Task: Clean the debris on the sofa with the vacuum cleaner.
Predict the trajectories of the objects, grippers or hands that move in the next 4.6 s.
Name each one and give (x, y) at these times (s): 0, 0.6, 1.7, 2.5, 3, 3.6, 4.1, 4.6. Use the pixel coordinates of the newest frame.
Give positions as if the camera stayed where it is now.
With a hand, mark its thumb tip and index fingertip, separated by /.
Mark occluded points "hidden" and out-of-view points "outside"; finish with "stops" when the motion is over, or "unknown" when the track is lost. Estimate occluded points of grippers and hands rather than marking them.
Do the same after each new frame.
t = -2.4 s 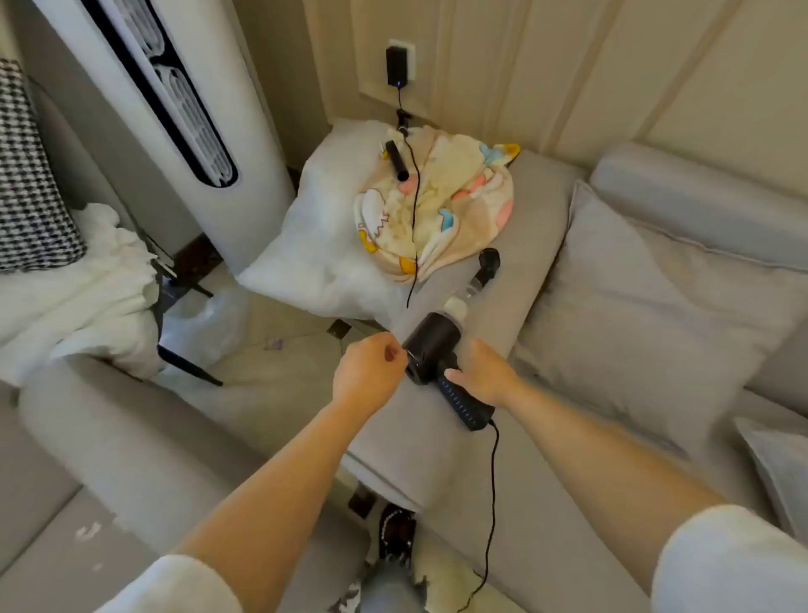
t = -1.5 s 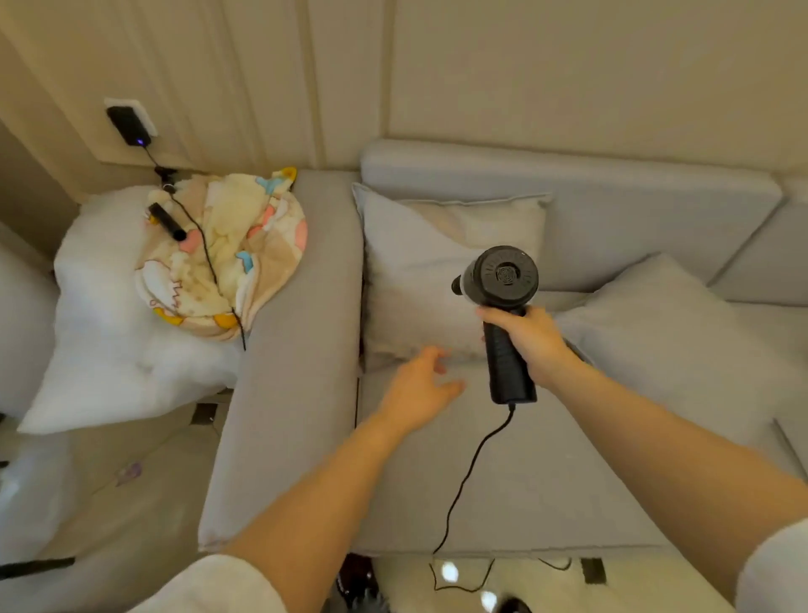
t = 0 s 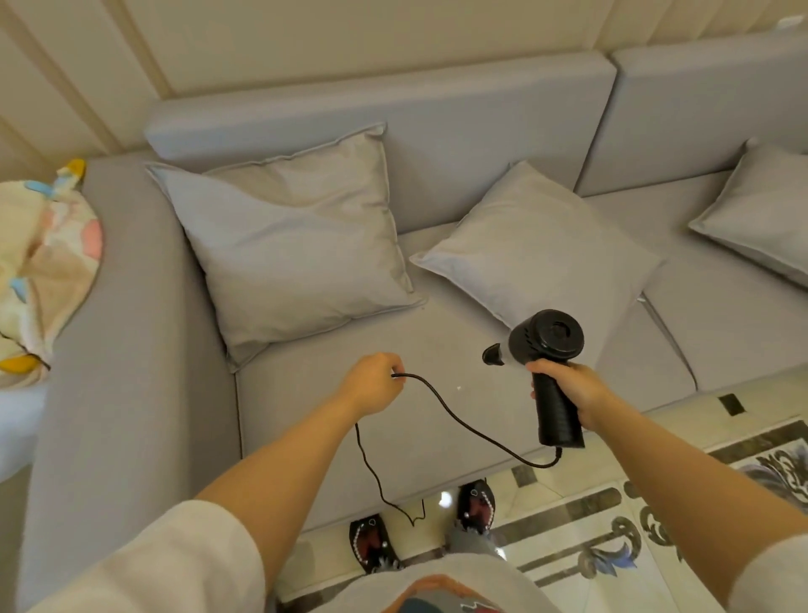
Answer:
black handheld corded vacuum cleaner: (543, 348) (532, 348) (507, 356) (725, 346) outside outside outside (755, 247)
left hand: (398, 375)/(399, 375) (420, 391)/(418, 394) (391, 413)/(395, 414) (558, 361)/(564, 367) (770, 368)/(778, 381) (738, 280)/(735, 289) (733, 265)/(731, 274) (727, 268)/(725, 275)
right hand: (525, 369)/(533, 374) (520, 361)/(528, 369) (493, 365)/(502, 375) (701, 359)/(706, 372) outside outside (800, 259)/(793, 267) (753, 261)/(750, 264)

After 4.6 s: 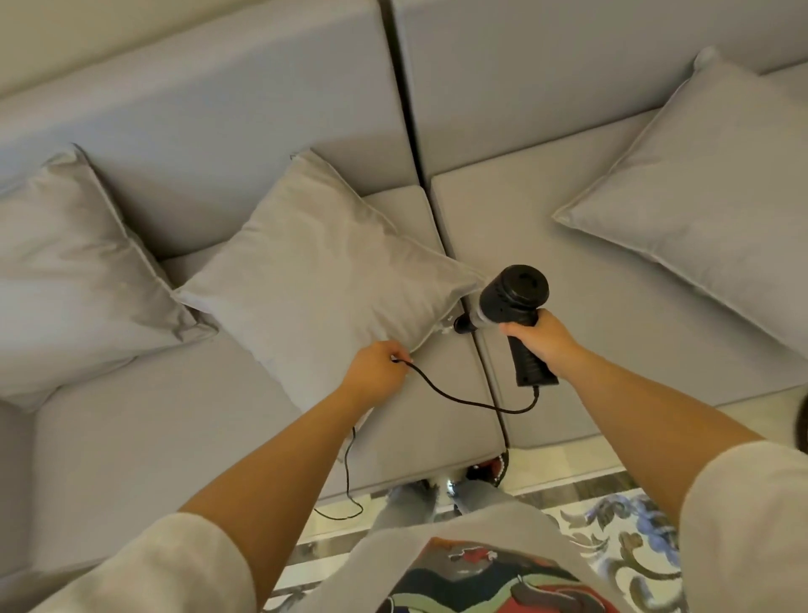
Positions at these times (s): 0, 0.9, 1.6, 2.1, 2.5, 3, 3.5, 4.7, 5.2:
black handheld corded vacuum cleaner: (513, 301) (505, 300) (508, 312) (486, 309) (473, 331) (459, 349) (452, 365) (582, 282) (565, 285)
gray square throw pillow: (322, 278) (322, 278) (322, 278) (322, 278) (322, 278) (322, 278) (322, 278) (311, 275) (300, 283)
left hand: (395, 362)/(408, 365) (390, 366)/(399, 370) (397, 372)/(406, 377) (378, 383)/(389, 386) (377, 394)/(390, 396) (364, 421)/(379, 420) (365, 437)/(380, 435) (428, 297)/(437, 261) (389, 287)/(399, 282)
right hand: (497, 326)/(508, 324) (491, 323)/(501, 322) (495, 335)/(505, 334) (474, 334)/(486, 328) (465, 357)/(476, 350) (450, 378)/(459, 367) (445, 391)/(453, 384) (553, 300)/(566, 304) (540, 303)/(553, 307)

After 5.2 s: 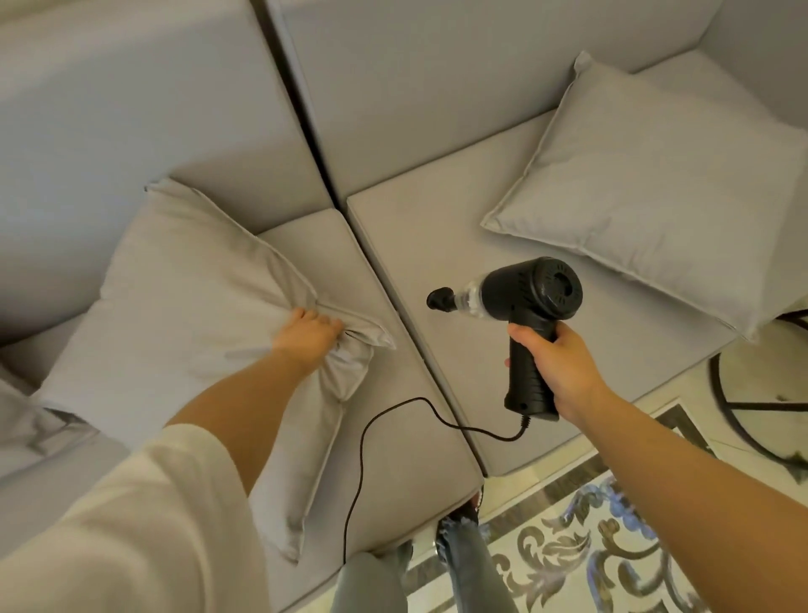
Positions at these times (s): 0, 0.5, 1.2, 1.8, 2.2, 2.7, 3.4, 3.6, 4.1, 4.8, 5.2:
black handheld corded vacuum cleaner: (529, 300) (439, 269) outside outside outside (100, 279) (406, 295) (411, 306) (405, 312) (377, 306) (365, 321)
gray square throw pillow: (208, 341) (149, 401) outside outside outside stops
left hand: (322, 333)/(334, 323) (122, 463)/(140, 454) outside outside outside (149, 554)/(96, 585) (227, 504)/(199, 529) (228, 502)/(207, 527) (245, 484)/(236, 494) (230, 490)/(226, 500) (223, 499)/(218, 511)
right hand: (507, 325)/(520, 326) (421, 312)/(432, 302) outside outside outside (87, 331)/(125, 318) (388, 324)/(408, 323) (390, 332)/(413, 330) (389, 337)/(410, 335) (359, 334)/(384, 328) (351, 348)/(371, 344)

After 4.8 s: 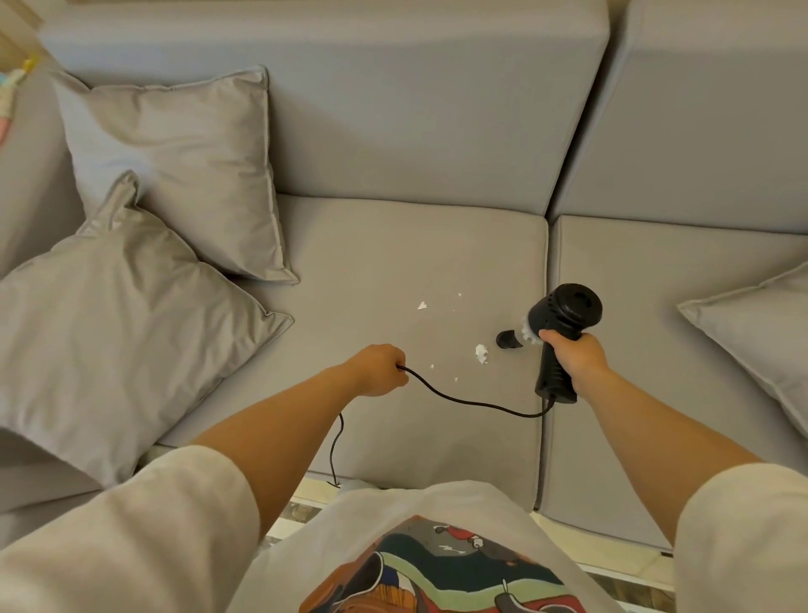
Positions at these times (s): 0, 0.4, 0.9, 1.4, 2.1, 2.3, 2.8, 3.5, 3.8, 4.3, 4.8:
black handheld corded vacuum cleaner: (562, 320) (546, 325) (539, 333) (493, 374) (439, 359) (418, 358) (406, 351) (498, 259) (497, 250) (487, 265) (465, 266)
left hand: (403, 373)/(398, 377) (396, 375)/(390, 380) (386, 386)/(382, 392) (335, 400)/(327, 402) (270, 394)/(265, 398) (262, 394)/(257, 397) (253, 393)/(245, 397) (322, 331)/(322, 339) (342, 324)/(342, 332) (350, 324)/(351, 333) (321, 323)/(321, 330)
right hand: (537, 331)/(552, 339) (525, 338)/(535, 344) (516, 346)/(528, 352) (469, 385)/(480, 392) (413, 367)/(429, 376) (397, 369)/(408, 377) (385, 362)/(398, 369) (471, 268)/(489, 278) (472, 259)/(491, 268) (463, 280)/(475, 286) (447, 279)/(458, 287)

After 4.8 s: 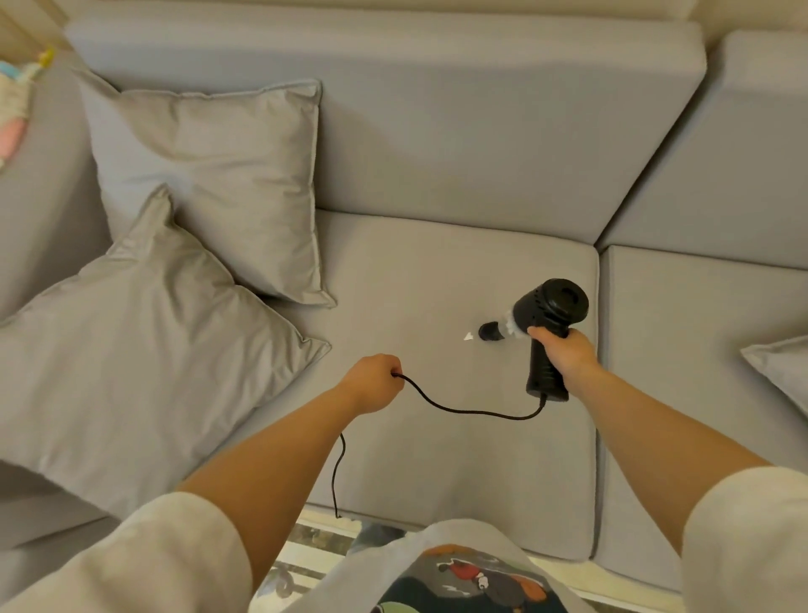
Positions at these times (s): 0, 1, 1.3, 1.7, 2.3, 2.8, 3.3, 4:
black handheld corded vacuum cleaner: (548, 315) (432, 285) (412, 293) (400, 293) (326, 253) (358, 269) (576, 281) outside
gray square throw pillow: (145, 356) (145, 356) (145, 356) (145, 356) (141, 368) (161, 368) (376, 263) (549, 223)
left hand: (397, 375)/(397, 383) (285, 369)/(287, 377) (269, 369)/(269, 374) (249, 356)/(246, 358) (131, 322)/(83, 277) (140, 311)/(153, 304) (343, 218)/(362, 216) (568, 187)/(591, 144)
right hand: (528, 328)/(537, 335) (411, 298)/(423, 305) (392, 309)/(408, 313) (378, 307)/(396, 314) (310, 270)/(323, 276) (339, 289)/(358, 290) (541, 302)/(559, 303) (782, 332)/(800, 334)

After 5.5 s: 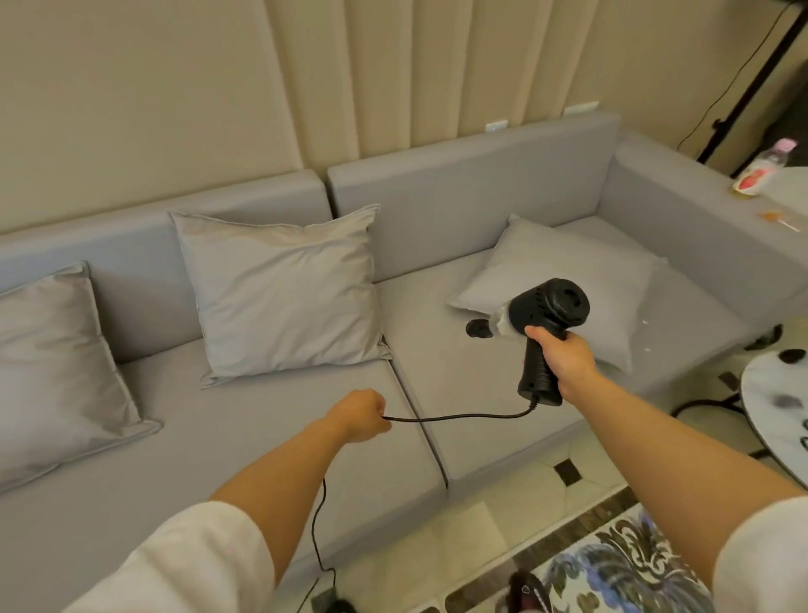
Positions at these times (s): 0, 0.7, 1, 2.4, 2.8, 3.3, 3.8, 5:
black handheld corded vacuum cleaner: (545, 317) (684, 284) (680, 223) (719, 179) (692, 185) (678, 201) (690, 166) (650, 155)
gray square throw pillow: (566, 281) (566, 281) (566, 281) (566, 281) (560, 270) (546, 279) (554, 269) (461, 203)
left hand: (388, 422)/(374, 424) (553, 358)/(547, 355) (573, 308)/(567, 304) (650, 232)/(634, 234) (613, 246)/(608, 232) (602, 247)/(601, 250) (603, 242)/(586, 229) (551, 223)/(532, 212)
right hand: (523, 329)/(529, 338) (668, 295)/(671, 304) (669, 237)/(674, 241) (710, 188)/(715, 192) (685, 193)/(689, 196) (673, 208)/(674, 212) (680, 174)/(684, 179) (644, 164)/(646, 169)

